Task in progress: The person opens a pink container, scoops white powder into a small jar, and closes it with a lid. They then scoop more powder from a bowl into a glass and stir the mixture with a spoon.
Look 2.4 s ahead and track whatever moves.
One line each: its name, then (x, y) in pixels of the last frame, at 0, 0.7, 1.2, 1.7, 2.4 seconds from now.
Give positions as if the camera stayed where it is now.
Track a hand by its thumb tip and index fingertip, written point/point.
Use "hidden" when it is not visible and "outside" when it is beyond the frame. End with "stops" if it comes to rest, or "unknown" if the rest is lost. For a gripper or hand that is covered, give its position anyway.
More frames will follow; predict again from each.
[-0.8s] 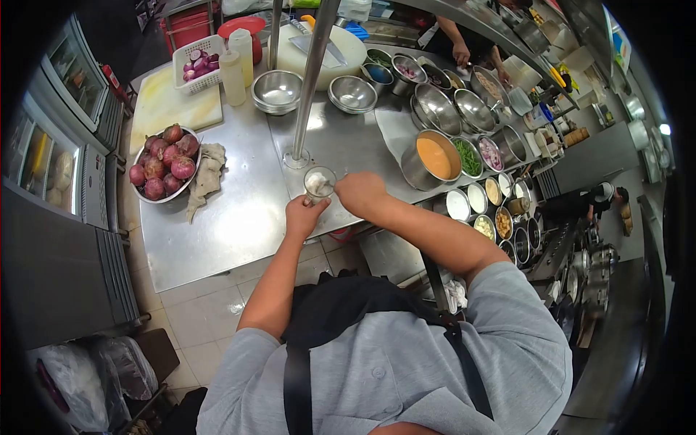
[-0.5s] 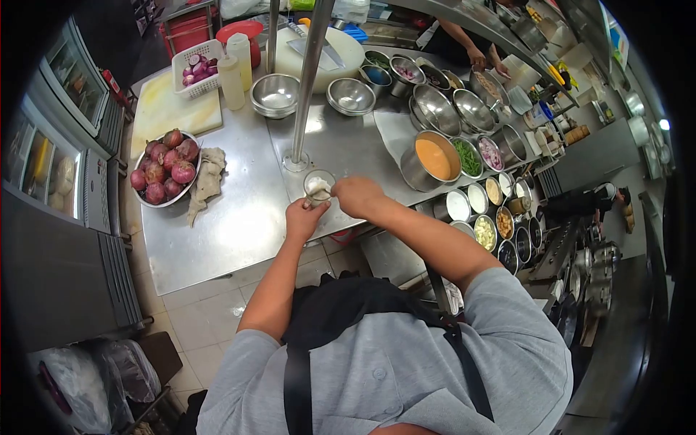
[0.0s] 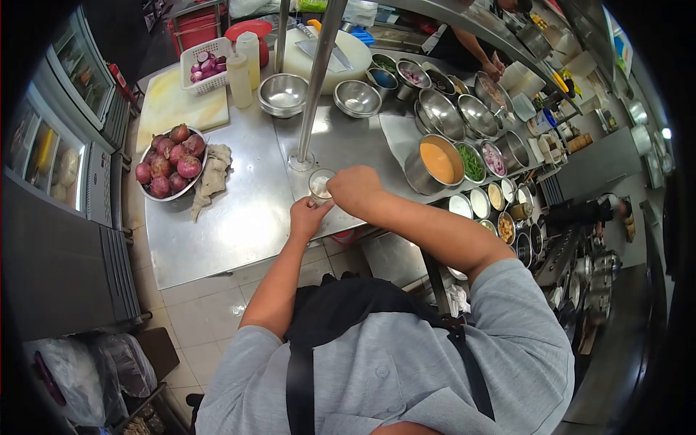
metal spoon: (325, 191) (331, 180) (334, 192) (326, 188) (345, 243)
left hand: (330, 202)/(313, 212) (332, 202)/(312, 213) (332, 203)/(312, 213) (332, 202)/(312, 212) (337, 218)/(331, 234)
right hand: (341, 194)/(341, 194) (347, 184)/(346, 182) (354, 186)/(351, 186) (347, 189)/(345, 188) (375, 243)/(381, 205)

